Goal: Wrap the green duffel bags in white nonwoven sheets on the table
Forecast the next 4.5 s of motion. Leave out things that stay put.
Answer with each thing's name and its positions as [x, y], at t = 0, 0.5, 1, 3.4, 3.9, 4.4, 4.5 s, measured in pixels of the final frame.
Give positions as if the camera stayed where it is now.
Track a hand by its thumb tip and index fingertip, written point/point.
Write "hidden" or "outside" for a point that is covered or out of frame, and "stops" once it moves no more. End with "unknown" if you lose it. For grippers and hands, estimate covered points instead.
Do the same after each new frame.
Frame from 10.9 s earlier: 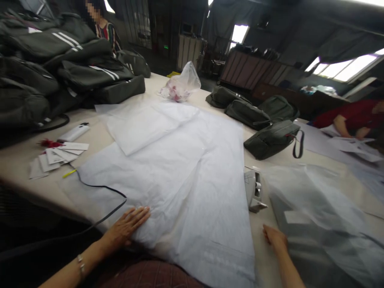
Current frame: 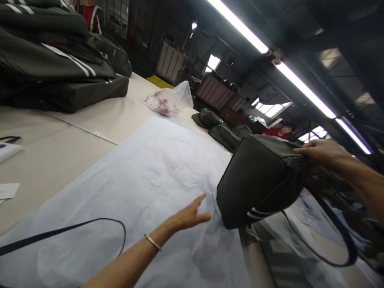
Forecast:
green duffel bag with white stripes: hidden [289, 146] [184, 175] [195, 172] [200, 181] [206, 192] [206, 192]
left hand: [209, 215]/[204, 192] [251, 180]/[244, 171] [163, 191]/[166, 190] [158, 151]/[157, 148] unknown

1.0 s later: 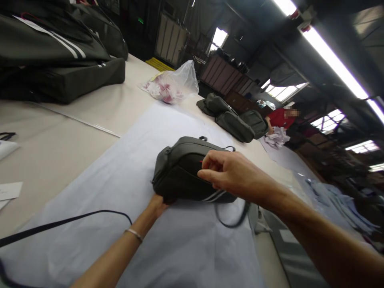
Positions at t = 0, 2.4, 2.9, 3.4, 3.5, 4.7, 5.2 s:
green duffel bag with white stripes: [192, 170] [205, 168] [212, 179] [221, 193] [221, 193] [211, 180] [190, 176]
left hand: [171, 187]/[174, 185] [162, 145]/[161, 142] unknown
right hand: [204, 166]/[209, 167] [255, 200]/[252, 190] [225, 226]/[232, 216] [237, 221]/[239, 211] [234, 210]/[235, 202] unknown

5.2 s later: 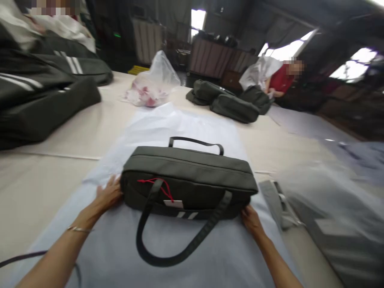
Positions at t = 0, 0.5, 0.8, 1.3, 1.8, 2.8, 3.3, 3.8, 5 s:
green duffel bag with white stripes: [188, 182] [186, 178] [186, 178] [186, 178] [186, 178] [184, 177] [184, 176] [181, 171] [190, 189]
white nonwoven sheet: [183, 236] [183, 236] [183, 236] [183, 236] [172, 246] [176, 248] [175, 252] [172, 261] outside
right hand: [242, 209]/[237, 205] [243, 214]/[241, 200] [239, 271]/[235, 243] outside outside outside outside outside outside

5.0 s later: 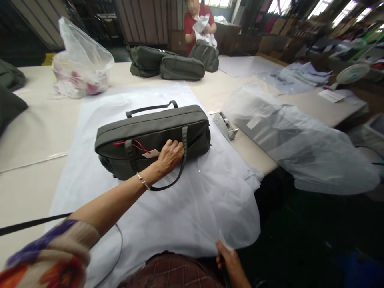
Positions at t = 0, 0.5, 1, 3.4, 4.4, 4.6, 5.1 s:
green duffel bag with white stripes: [154, 139] [153, 146] [150, 150] hidden [108, 172] [108, 172] [130, 159]
white nonwoven sheet: [171, 200] [162, 199] [145, 196] [129, 102] [130, 126] [140, 140] [108, 117]
left hand: [180, 151]/[180, 154] [179, 153]/[180, 156] [158, 142]/[151, 127] unknown

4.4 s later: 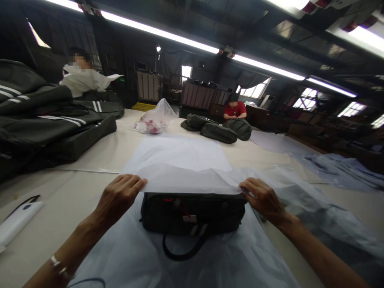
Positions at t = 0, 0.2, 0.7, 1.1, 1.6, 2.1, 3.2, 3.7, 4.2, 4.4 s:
green duffel bag with white stripes: [193, 214] [193, 214] [193, 212] [194, 211] [195, 210] [191, 208] [187, 207] [186, 202] stops
white nonwoven sheet: [189, 178] [189, 190] [184, 170] [195, 167] [184, 167] [176, 160] stops
left hand: [138, 185]/[146, 184] [134, 206]/[142, 203] [178, 192]/[178, 192] unknown
right hand: [243, 191]/[241, 192] [243, 209]/[241, 213] [235, 171]/[238, 171] [235, 173]/[237, 175] [240, 170]/[244, 172] [259, 205]/[261, 204] unknown

